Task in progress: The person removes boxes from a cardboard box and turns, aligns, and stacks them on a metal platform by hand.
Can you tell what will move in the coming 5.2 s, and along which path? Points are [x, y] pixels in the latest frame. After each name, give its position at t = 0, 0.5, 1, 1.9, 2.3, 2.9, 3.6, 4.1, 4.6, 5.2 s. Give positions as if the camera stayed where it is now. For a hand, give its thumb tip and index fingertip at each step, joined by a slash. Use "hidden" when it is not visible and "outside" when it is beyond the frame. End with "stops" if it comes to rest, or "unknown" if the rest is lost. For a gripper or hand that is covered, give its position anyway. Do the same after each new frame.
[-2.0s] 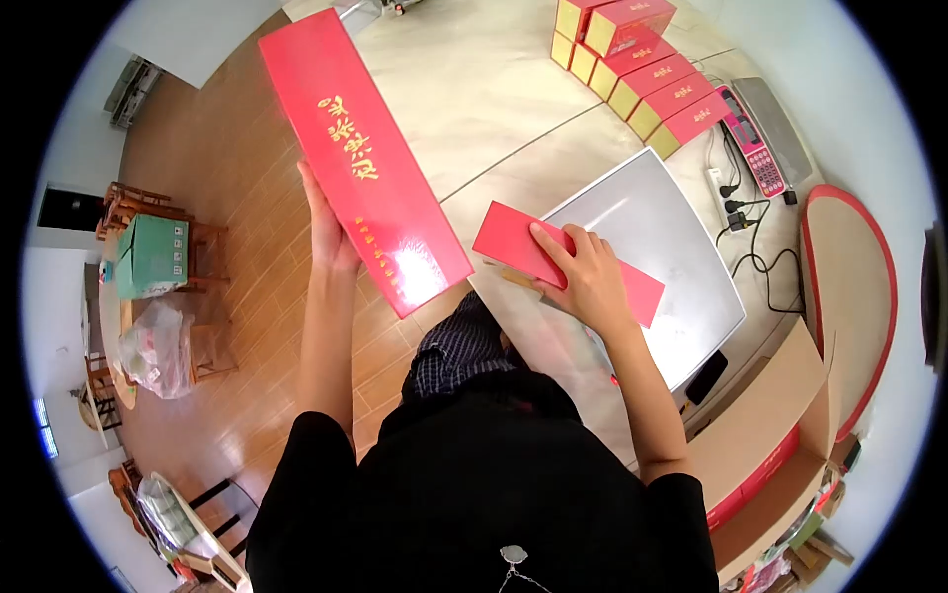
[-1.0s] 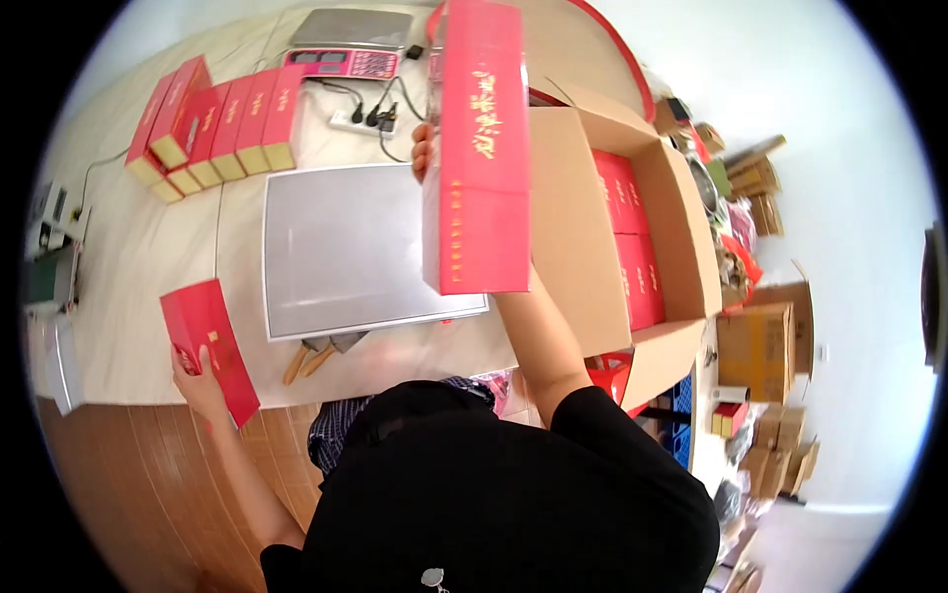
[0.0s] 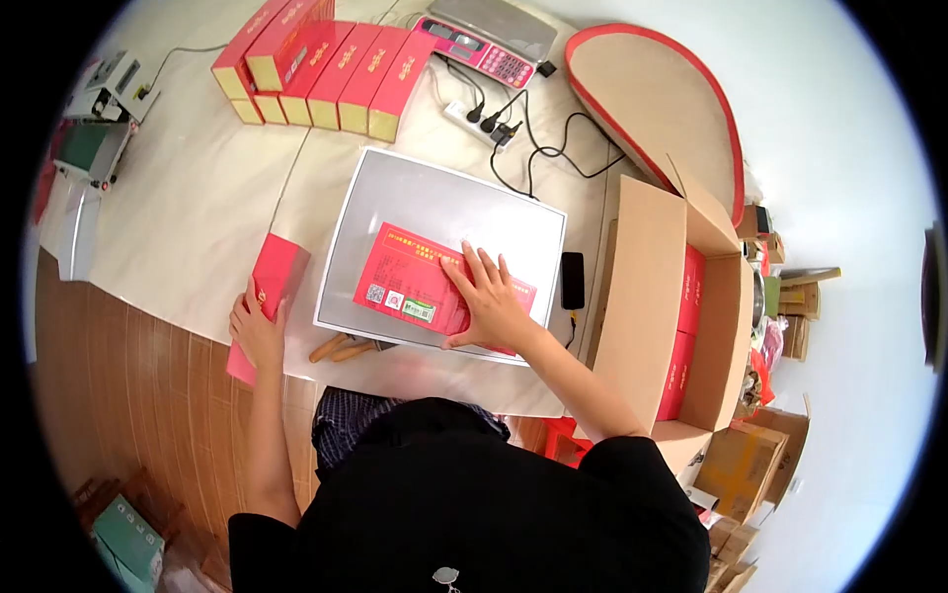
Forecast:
red gift box with gold lettering: [441, 291] [442, 206] [469, 283] [477, 334] [478, 299] [471, 270] [440, 262] [438, 281] [439, 281] [429, 240]
left hand: [280, 299]/[247, 277] [279, 300]/[248, 278] [264, 303]/[236, 287] [441, 323]/[416, 273] [417, 281]/[462, 275] [282, 336]/[283, 314] [355, 282]/[368, 263] [403, 284]/[374, 241] [427, 314]/[381, 267] [297, 363]/[288, 344]
right hand: [446, 343]/[445, 262] [448, 249]/[440, 186] [476, 327]/[471, 265] [513, 324]/[467, 314] [545, 322]/[487, 303] [456, 313]/[490, 261] [521, 268]/[454, 254] [510, 310]/[489, 294] [428, 335]/[475, 252] [440, 291]/[426, 227]

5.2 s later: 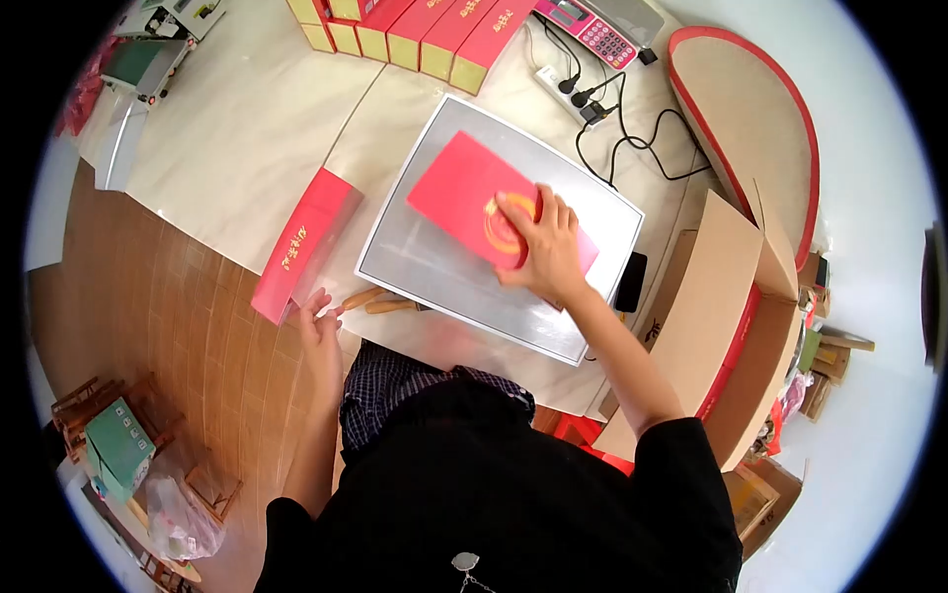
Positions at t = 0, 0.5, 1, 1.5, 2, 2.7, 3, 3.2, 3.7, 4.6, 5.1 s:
red gift box with gold lettering: [501, 212] [513, 193] [549, 345] [593, 369] [617, 388] [770, 439] [717, 413] [700, 408] [702, 418] [744, 451] [763, 399]
left hand: [328, 312]/[322, 291] [327, 318]/[322, 296] [359, 299]/[360, 276] [576, 384]/[573, 310] [634, 414]/[621, 322] [624, 386]/[626, 366] [532, 333]/[533, 316] [519, 316]/[518, 302] [546, 323]/[541, 310] [526, 327]/[512, 317] [532, 324]/[515, 314]
right hand: [500, 269]/[502, 198] [504, 238]/[516, 172] [543, 389]/[579, 327] [632, 400]/[589, 354] [645, 404]/[618, 360] [766, 454]/[782, 449] [715, 421]/[743, 412] [696, 413]/[718, 401] [697, 422]/[727, 401] [752, 455]/[765, 443] [765, 398]/[777, 390]

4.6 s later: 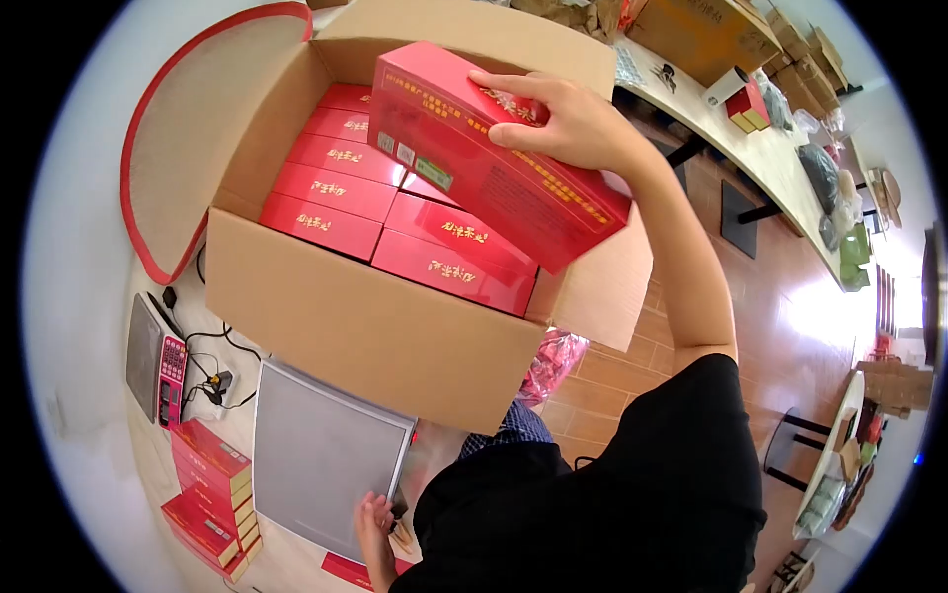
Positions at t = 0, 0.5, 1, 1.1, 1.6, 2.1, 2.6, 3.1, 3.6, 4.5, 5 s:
red gift box with gold lettering: [496, 153] [399, 116] [365, 77] [359, 79] [358, 97] stops
red gift box with gold lettering: [350, 571] [350, 571] [350, 571] [350, 571] [362, 580] outside [317, 534] [292, 516] [283, 506] [346, 545] [351, 574]
left hand: [364, 503]/[369, 493] [361, 496]/[368, 489] [389, 533]/[397, 524] [388, 535]/[390, 525] [364, 567]/[343, 589] outside [353, 582]/[346, 589] [391, 581]/[383, 584] [411, 591]/[402, 587] outside/[338, 579] outside/[318, 579]
right hand: [494, 139]/[481, 83] [391, 119]/[384, 79] [356, 84]/[350, 48] [337, 91]/[335, 52] [275, 341]/[248, 322] outside [357, 539]/[298, 535] [323, 520]/[272, 521] [311, 509]/[264, 511] [339, 542]/[331, 547] [351, 566]/[342, 567]

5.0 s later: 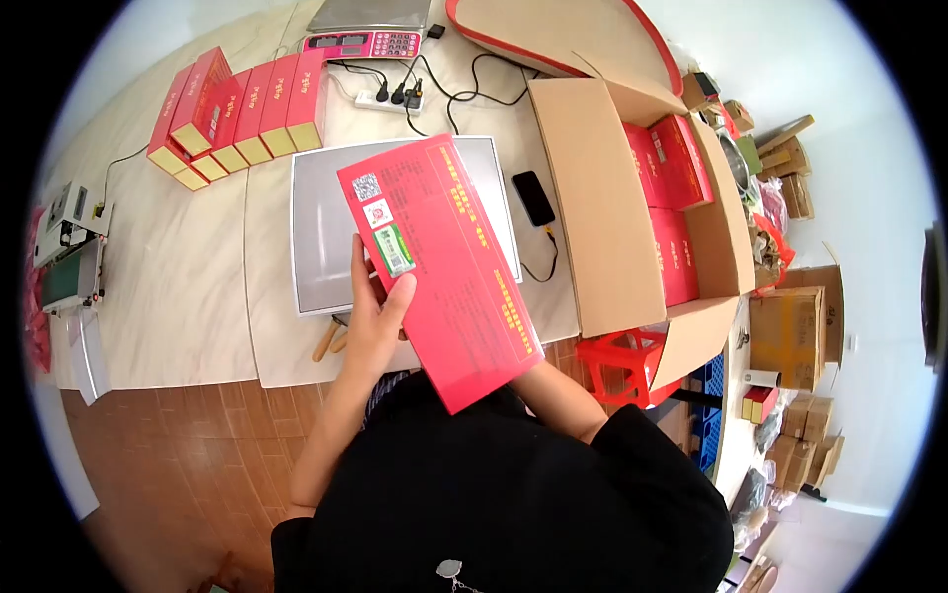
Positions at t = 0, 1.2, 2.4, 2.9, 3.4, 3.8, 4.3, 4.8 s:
red gift box with gold lettering: [440, 270] [369, 234] [472, 276] [405, 263] [324, 264] [377, 238] [392, 225] [371, 162]
left hand: [409, 275]/[362, 236] [364, 254]/[300, 243] [433, 263]/[419, 232] [360, 268]/[347, 245] [321, 282]/[271, 272] [368, 258]/[324, 245] [302, 333]/[290, 322] [321, 347]/[321, 336]
right hand: [482, 263]/[432, 258] [397, 258]/[405, 172] [450, 308]/[464, 248] [455, 231]/[405, 244] [358, 315]/[368, 223] [387, 282]/[398, 190] [404, 264]/[377, 205] [371, 188]/[356, 139]

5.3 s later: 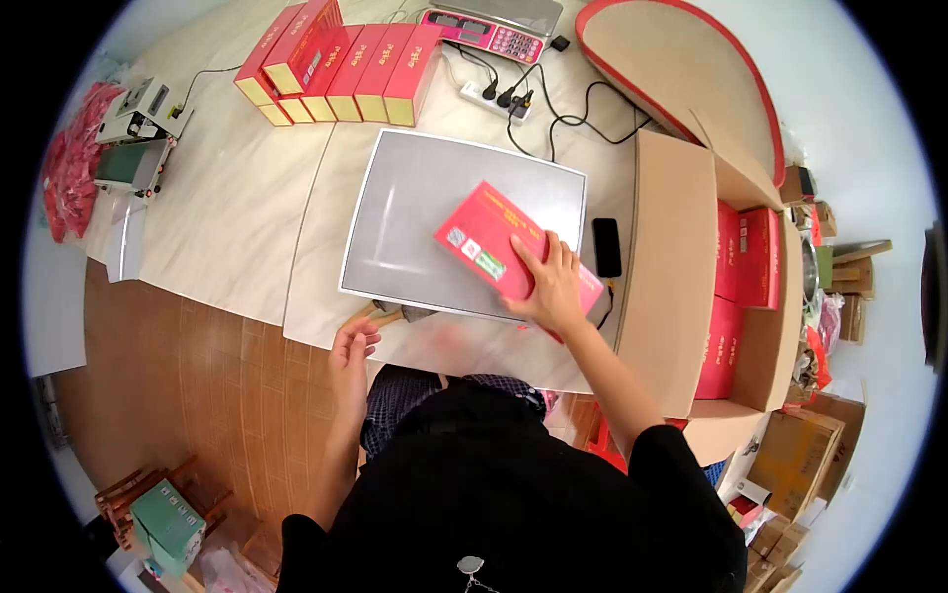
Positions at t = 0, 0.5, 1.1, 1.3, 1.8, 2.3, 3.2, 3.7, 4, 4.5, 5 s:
red gift box with gold lettering: [517, 259] [572, 314] [522, 273] [528, 241] [451, 191] [413, 203] [594, 321] [752, 297] [768, 269] [760, 252] [745, 242]
left hand: [358, 332]/[366, 320] [390, 314]/[404, 302] [390, 315]/[402, 282] [358, 317]/[371, 300] [309, 350]/[319, 337] [296, 280]/[312, 254] [587, 354]/[597, 262] [703, 258]/[739, 192] [517, 223]/[515, 197] [449, 257]/[443, 248] [263, 176]/[270, 169]
right hand: [508, 298]/[514, 238] [616, 326]/[558, 306] [551, 307]/[531, 262] [496, 269]/[531, 216] [416, 211]/[449, 166] [433, 197]/[379, 195] [682, 382]/[758, 342] [758, 363]/[803, 346] [758, 291]/[786, 295] [772, 278]/[778, 282] [616, 124]/[624, 107]

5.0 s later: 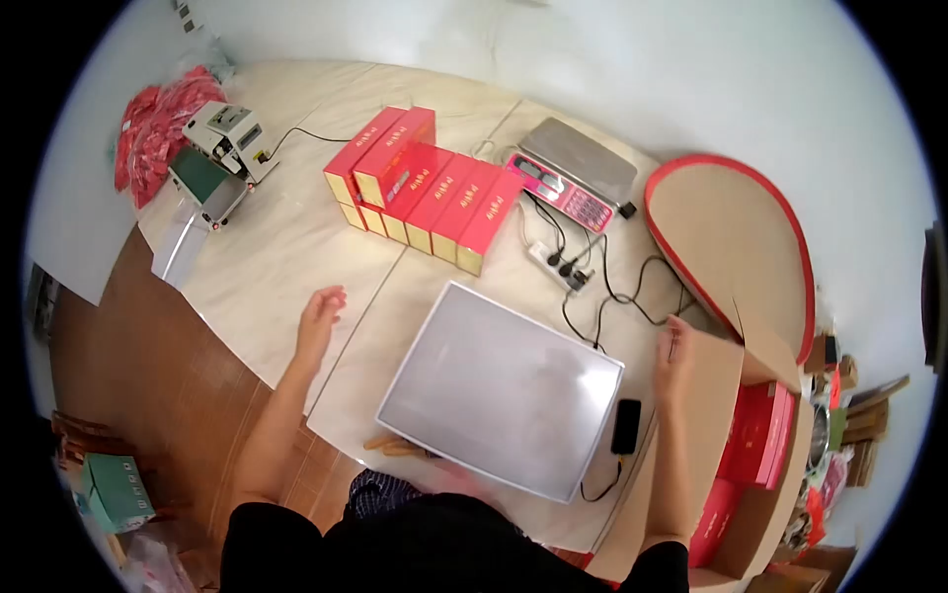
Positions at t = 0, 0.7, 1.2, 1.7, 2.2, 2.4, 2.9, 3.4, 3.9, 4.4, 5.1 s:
pair of red gift boxes with gold lettering: [379, 154] [387, 159] [392, 176] [457, 349] [510, 416] [510, 415] [512, 418] [516, 418] [516, 408] [436, 382] [539, 417]
left hand: [334, 298]/[341, 290] [340, 140]/[356, 150] [348, 179]/[348, 177] [466, 429]/[447, 384] [532, 475]/[496, 443] [447, 443]/[415, 429] [455, 366]/[455, 358] [452, 367]/[467, 379] [448, 359]/[459, 363] [355, 336]/[369, 345] [485, 369]/[492, 358]
right hand: [661, 336]/[672, 319] [414, 140]/[419, 147] [424, 151]/[415, 165] [481, 300]/[477, 310] [531, 375]/[512, 376] [585, 340]/[553, 335] [615, 425]/[603, 403] [609, 422]/[600, 404] [608, 401]/[596, 390] [533, 364]/[522, 355] [619, 426]/[618, 421]

